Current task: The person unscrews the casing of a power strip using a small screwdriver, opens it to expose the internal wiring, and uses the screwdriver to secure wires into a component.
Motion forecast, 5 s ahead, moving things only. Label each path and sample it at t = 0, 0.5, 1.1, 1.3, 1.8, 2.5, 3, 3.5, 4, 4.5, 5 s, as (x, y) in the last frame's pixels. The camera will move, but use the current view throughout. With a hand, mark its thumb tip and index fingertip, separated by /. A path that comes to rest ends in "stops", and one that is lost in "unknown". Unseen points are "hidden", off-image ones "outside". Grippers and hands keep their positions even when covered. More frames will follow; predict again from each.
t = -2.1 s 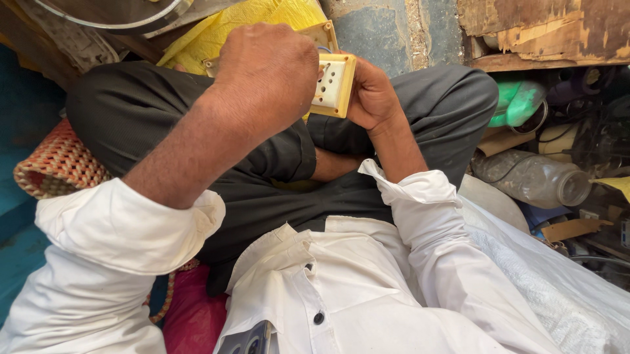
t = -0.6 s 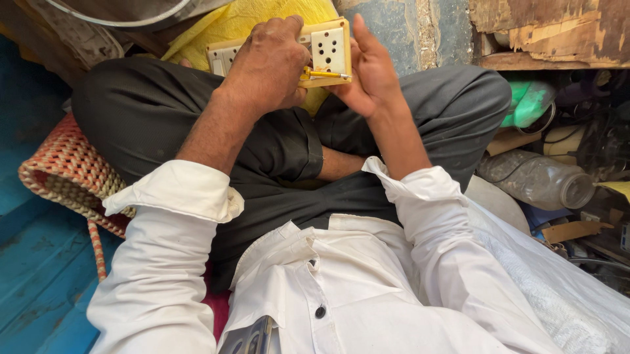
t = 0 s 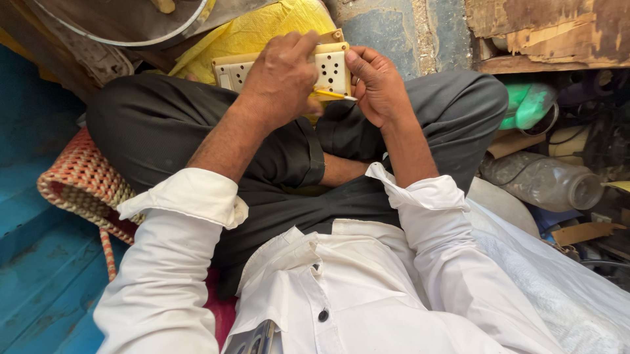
yellow and white power strip faceplate: (282, 73) (284, 76) (293, 72) (289, 73) (292, 74) (279, 79) (280, 81) (274, 61) (310, 49) stops
small yellow screwdriver: (329, 93) (334, 92) (312, 57) (315, 64) (299, 38) (322, 75) (311, 36) (316, 63) (320, 89) (319, 85) (320, 79)
white socket module: (331, 72) (334, 73) (327, 67) (329, 68) (324, 58) (333, 78) (337, 63) (351, 62) stops
left hand: (314, 110)/(305, 80) (325, 97)/(320, 78) (323, 91)/(313, 70) (325, 90)/(314, 71) (320, 80)/(309, 54) (329, 93)/(325, 75) (334, 76)/(327, 55) (319, 45)/(292, 59) (317, 98)/(308, 94) (314, 95)/(308, 86) (308, 92)/(309, 79)
right hand: (353, 54)/(340, 53) (353, 55)/(343, 56) (360, 50)/(348, 51) (347, 63)/(342, 52) (346, 62)/(348, 49) (323, 100)/(333, 59) (336, 79)/(337, 63) (372, 57)/(362, 52) stops

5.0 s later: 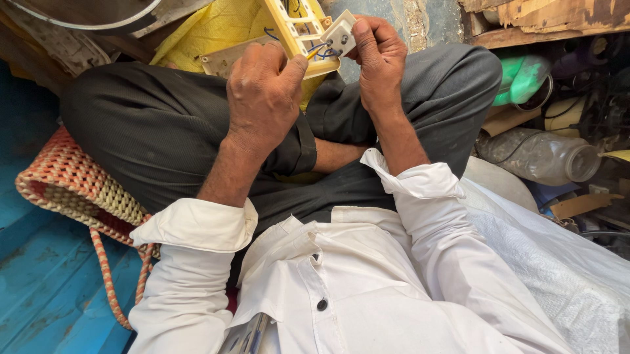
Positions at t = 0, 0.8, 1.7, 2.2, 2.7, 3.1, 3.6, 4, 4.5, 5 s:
small yellow screwdriver: (311, 55) (315, 56) (315, 56) (314, 54) (315, 53) (314, 57) (310, 61) (311, 55) (332, 26) (336, 35)
left hand: (299, 70)/(299, 55) (306, 74)/(303, 59) (309, 68)/(291, 74) (314, 71)/(297, 63) (317, 73)/(300, 59) (320, 71)/(297, 71) (316, 75)/(295, 67) (306, 54)/(291, 61) (326, 43)/(315, 32) (332, 42)/(319, 44)

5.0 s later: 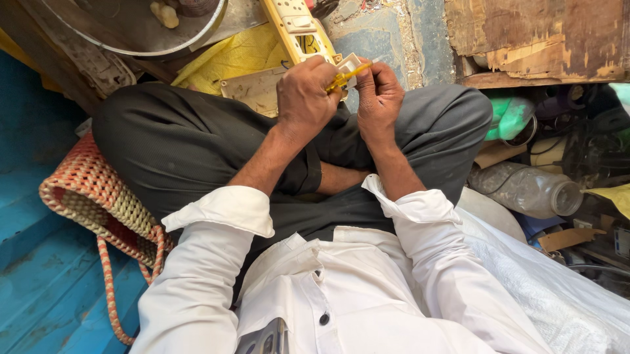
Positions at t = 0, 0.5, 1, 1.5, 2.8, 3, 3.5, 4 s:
small yellow screwdriver: (346, 77) (339, 75) (338, 75) (333, 66) (313, 58) (325, 103) (331, 106) (332, 101)
left hand: (343, 82)/(331, 83) (333, 84)/(333, 79) (333, 86)/(327, 84) (333, 84)/(329, 84) (324, 65)/(316, 56) (317, 111)/(317, 99) (326, 120)/(323, 104) (326, 119)/(323, 103)
right hand: (361, 70)/(356, 64) (371, 65)/(365, 62) (370, 64)/(362, 65) (362, 66)/(352, 64) (369, 60)/(352, 45) stops

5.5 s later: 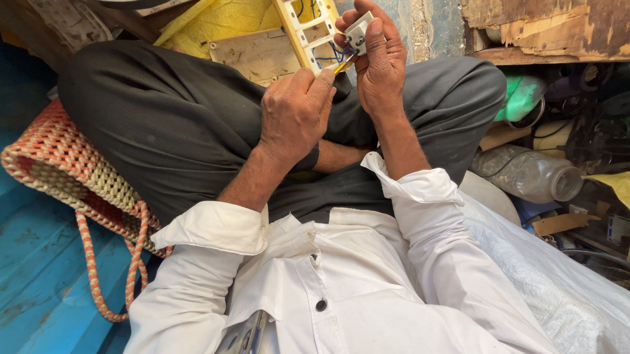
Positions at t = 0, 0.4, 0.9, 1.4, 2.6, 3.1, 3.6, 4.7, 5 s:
yellow and white power strip faceplate: (306, 13) (306, 13) (306, 13) (306, 13) (305, 23) (311, 23) (311, 18) (316, 5) (316, 3)
small yellow screwdriver: (339, 69) (339, 69) (338, 68) (333, 69) (346, 48) (318, 36) (286, 23) outside outside
white socket module: (359, 33) (360, 31) (362, 32) (363, 32) (362, 34) (393, 19) (357, 37) (321, 8) (320, 11)
left hand: (333, 91)/(330, 71) (333, 83)/(328, 78) (333, 82)/(319, 80) (329, 83)/(317, 81) (350, 58)/(341, 50) (348, 68)/(338, 57) (307, 30)/(307, 26) (308, 8)/(299, 5) (305, 11)/(296, 5)
right hand: (377, 29)/(360, 6) (374, 32)/(357, 10) (376, 34)/(361, 9) (382, 30)/(365, 4) (388, 25)/(366, 8) (425, 5)/outside (354, 35)/(351, 7) (336, 3)/outside (335, 5)/(338, 2)

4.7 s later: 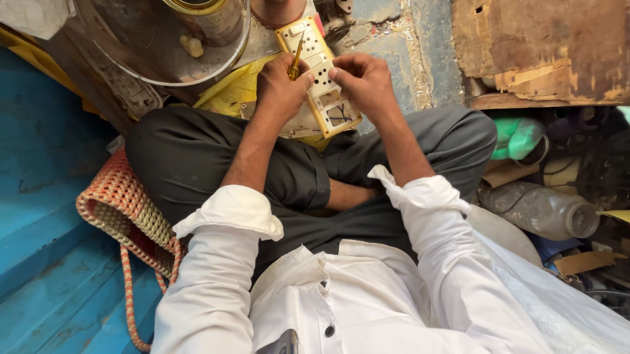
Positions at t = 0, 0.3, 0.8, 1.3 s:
small yellow screwdriver: (296, 59) (298, 62) (300, 64) (295, 74)
left hand: (311, 77)/(304, 76) (309, 80)/(302, 75) (309, 82)/(302, 78) (310, 84)/(288, 73)

